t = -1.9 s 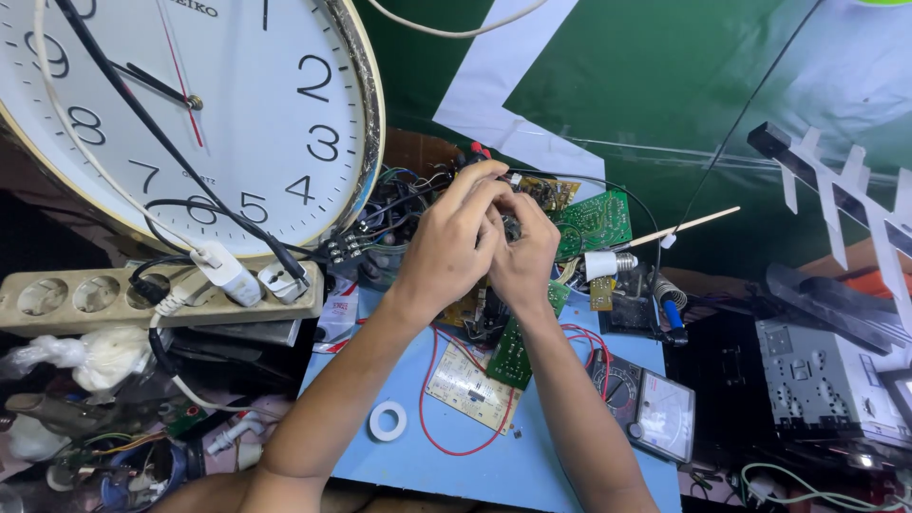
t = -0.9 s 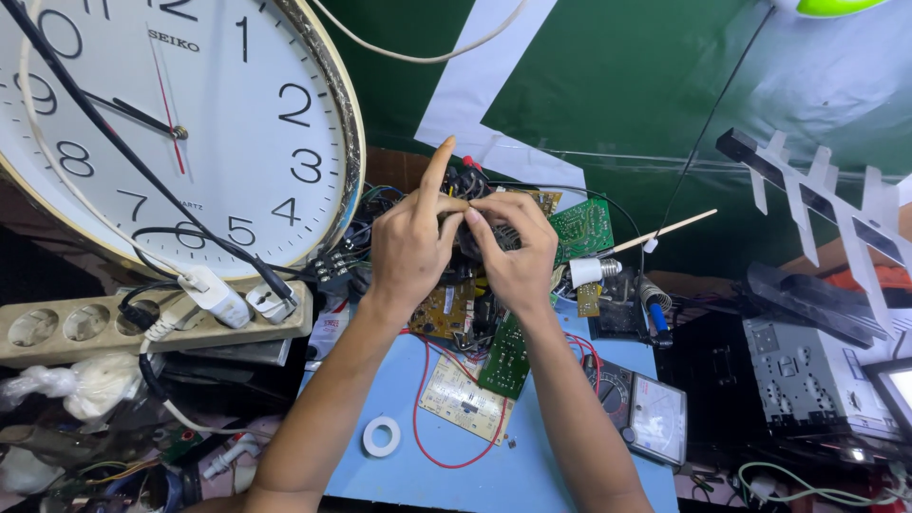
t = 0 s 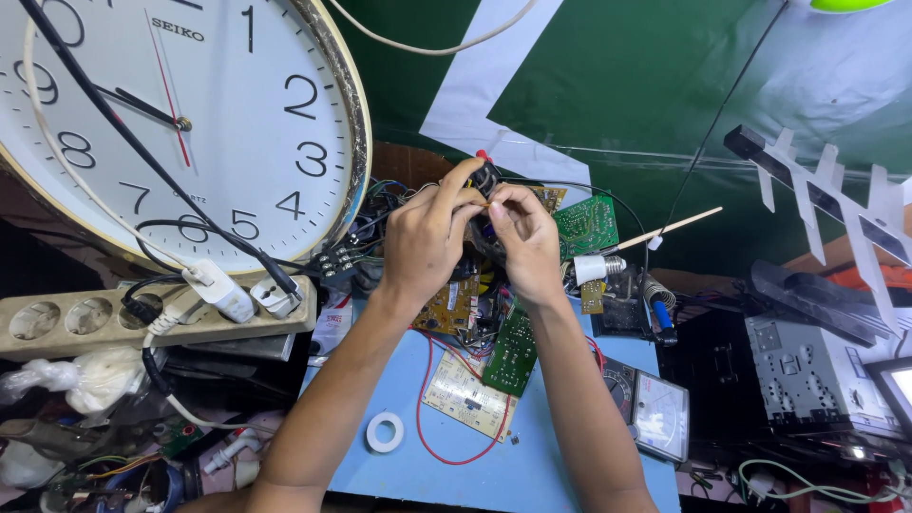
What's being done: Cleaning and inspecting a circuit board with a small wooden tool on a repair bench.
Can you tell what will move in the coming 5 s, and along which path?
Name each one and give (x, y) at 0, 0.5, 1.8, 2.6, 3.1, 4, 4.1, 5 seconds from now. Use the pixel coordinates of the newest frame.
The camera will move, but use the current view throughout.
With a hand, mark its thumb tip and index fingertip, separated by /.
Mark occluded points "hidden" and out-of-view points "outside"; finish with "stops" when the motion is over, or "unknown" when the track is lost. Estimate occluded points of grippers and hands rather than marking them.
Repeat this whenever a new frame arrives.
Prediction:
left hand: (476, 201)/(485, 158) (480, 206)/(484, 161) (484, 202)/(491, 181) (487, 210)/(492, 200) (481, 200)/(490, 199) (484, 200)/(485, 204) stops
right hand: (495, 205)/(489, 202) (493, 205)/(486, 194) (502, 208)/(520, 185) (501, 204)/(515, 190) (496, 205)/(497, 187) (500, 204)/(490, 195) stops

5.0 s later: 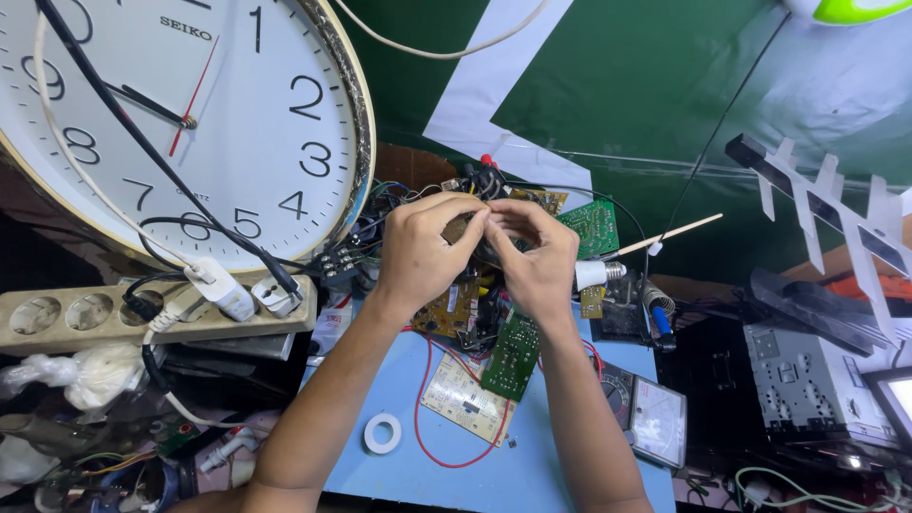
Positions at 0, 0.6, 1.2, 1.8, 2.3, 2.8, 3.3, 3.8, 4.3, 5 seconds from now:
black circuit board with blue capacitors and red jacks: (492, 224) (492, 224) (492, 224) (492, 224) (492, 224) (492, 224) (492, 224) (492, 224) (539, 210) (509, 212)
bunch of yellow and orange wires: (486, 211) (489, 214) (489, 219) (495, 208) (496, 211) (498, 195) (487, 196) (502, 203) (540, 185) (493, 184)
left hand: (480, 207)/(488, 209) (480, 211)/(493, 195) (485, 211)/(490, 204) (489, 208)/(504, 185) (491, 208)/(495, 184) (494, 205)/(495, 194) (488, 201)/(491, 180) (499, 213)/(507, 199) (540, 263)/(544, 191) (498, 225)/(504, 192)
right hand: (484, 215)/(490, 204) (490, 217)/(501, 191) (492, 223)/(506, 205) (495, 212)/(503, 206) (498, 215)/(497, 212) (518, 205)/(511, 196) (498, 214)/(496, 195) (510, 205)/(509, 195) (556, 195)/(566, 179) (492, 218)/(497, 194)

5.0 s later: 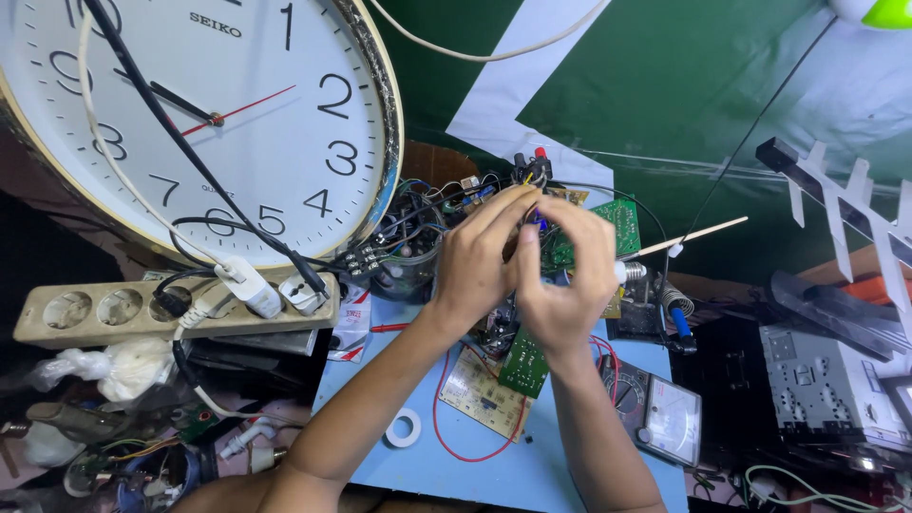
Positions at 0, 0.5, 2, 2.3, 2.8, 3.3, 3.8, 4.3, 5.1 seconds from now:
small brush with wooden handle: (674, 241) (674, 241) (674, 241) (674, 241) (674, 241) (674, 241) (674, 241) (674, 241) (760, 225)
black circuit board with blue capacitors and red jacks: (539, 214) (535, 209) (534, 220) (541, 224) (556, 223) (559, 227) (586, 225) stops
bunch of yellow and orange wires: (526, 187) (524, 182) (497, 186) (503, 187) (510, 188) (482, 195) (482, 194) (497, 194) (507, 199)
left hand: (530, 228)/(537, 195) (534, 221)/(538, 194) (498, 195)/(502, 181) (509, 197)/(513, 185) (503, 187)/(508, 189) (493, 208)/(473, 181) (483, 208)/(480, 175) (505, 209)/(496, 172) (509, 209)/(490, 178)
right hand: (529, 224)/(537, 201) (298, 275)/(287, 228) (439, 281)/(451, 259) (554, 251)/(566, 235) (563, 239)/(573, 221) (569, 236)/(577, 224) (726, 262)/(754, 247) (653, 253)/(676, 245) (692, 232)/(716, 212)

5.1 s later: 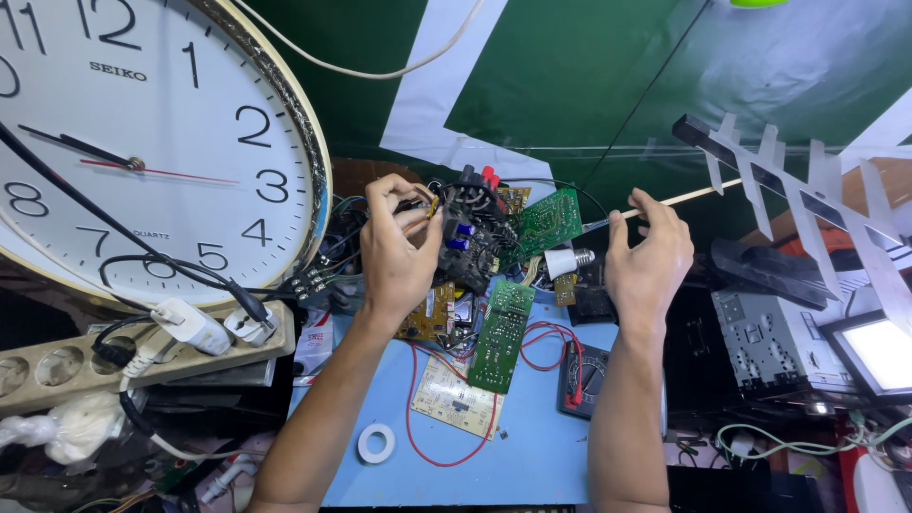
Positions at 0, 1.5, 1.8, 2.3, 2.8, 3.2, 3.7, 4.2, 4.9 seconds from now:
small brush with wooden handle: (658, 204) (536, 218) (545, 203) (568, 209) (564, 212) (544, 220) (523, 226) stops
bunch of yellow and orange wires: (432, 208) (433, 204) (438, 203) (452, 210) stops
left hand: (436, 217)/(411, 190) (436, 219)/(435, 196) (441, 218)/(439, 195) (458, 220)/(451, 203) (457, 223)/(453, 203) (455, 220)/(448, 201) (455, 219)/(448, 198) (458, 220)/(451, 199) (460, 221)/(453, 204)
right hand: (616, 216)/(634, 194) (526, 227)/(560, 163) (509, 218)/(619, 156) (521, 209)/(542, 212) (524, 206)/(540, 209) (517, 212)/(528, 216) (501, 217)/(508, 222) stops

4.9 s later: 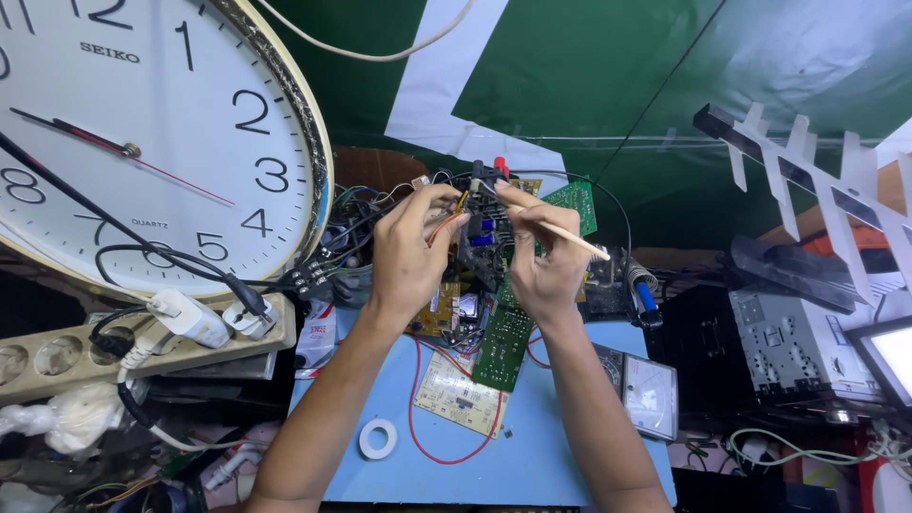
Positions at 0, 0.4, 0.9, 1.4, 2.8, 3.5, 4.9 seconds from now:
small brush with wooden handle: (539, 221) (551, 216) (541, 219) (544, 216) (561, 214) (532, 224) (539, 235)
bunch of yellow and orange wires: (460, 204) (462, 204) (456, 205) (448, 204) (419, 200) stops
left hand: (467, 214)/(460, 196) (464, 216)/(463, 196) (459, 215)/(457, 197) (448, 209)/(446, 191) (532, 324)/(513, 300) (524, 325)/(512, 337) (491, 323)/(496, 296)
right hand: (516, 210)/(520, 215) (526, 204)/(535, 209) (515, 207)/(525, 212) (521, 207)/(526, 212) (531, 210)/(538, 206) (507, 220)/(510, 216) (526, 255)/(526, 250)

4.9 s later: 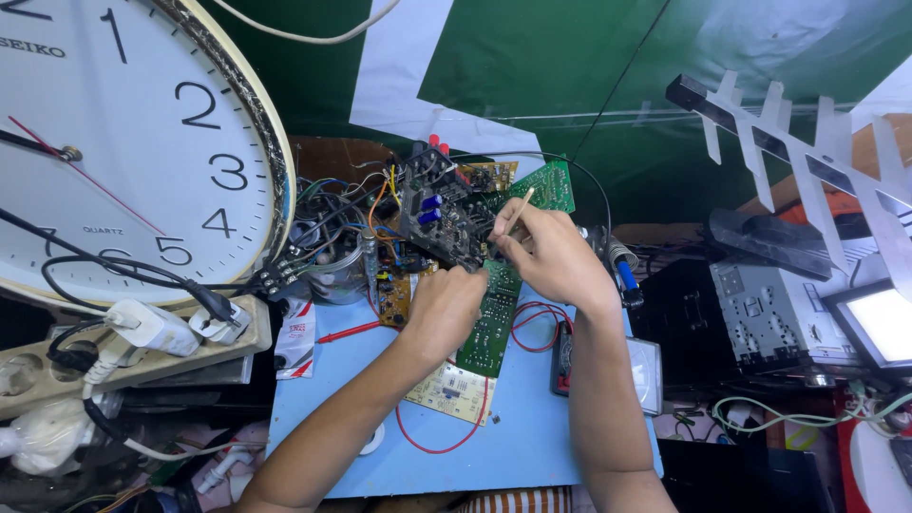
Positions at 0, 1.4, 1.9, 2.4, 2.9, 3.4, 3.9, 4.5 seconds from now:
small brush with wooden handle: (512, 219) (519, 201) (536, 192) (562, 179) (548, 195) (521, 218) (533, 196) (531, 197)
long narrow green circuit board: (492, 319) (492, 321) (486, 321) (475, 318) (469, 314) (479, 315) (470, 312) (471, 312)
left hand: (471, 310)/(476, 283) (487, 314)/(483, 302) (497, 287)/(488, 278) (492, 276)/(483, 274) (485, 270)/(475, 268) (490, 272)/(485, 259) (488, 269)/(485, 249) (487, 267)/(484, 245)
right hand: (499, 241)/(499, 236) (504, 223)/(505, 210) (514, 204)/(526, 194) (538, 184)/(552, 173) (519, 205)/(532, 197) (505, 240)/(504, 227) (514, 210)/(516, 204) (509, 208)/(516, 202)

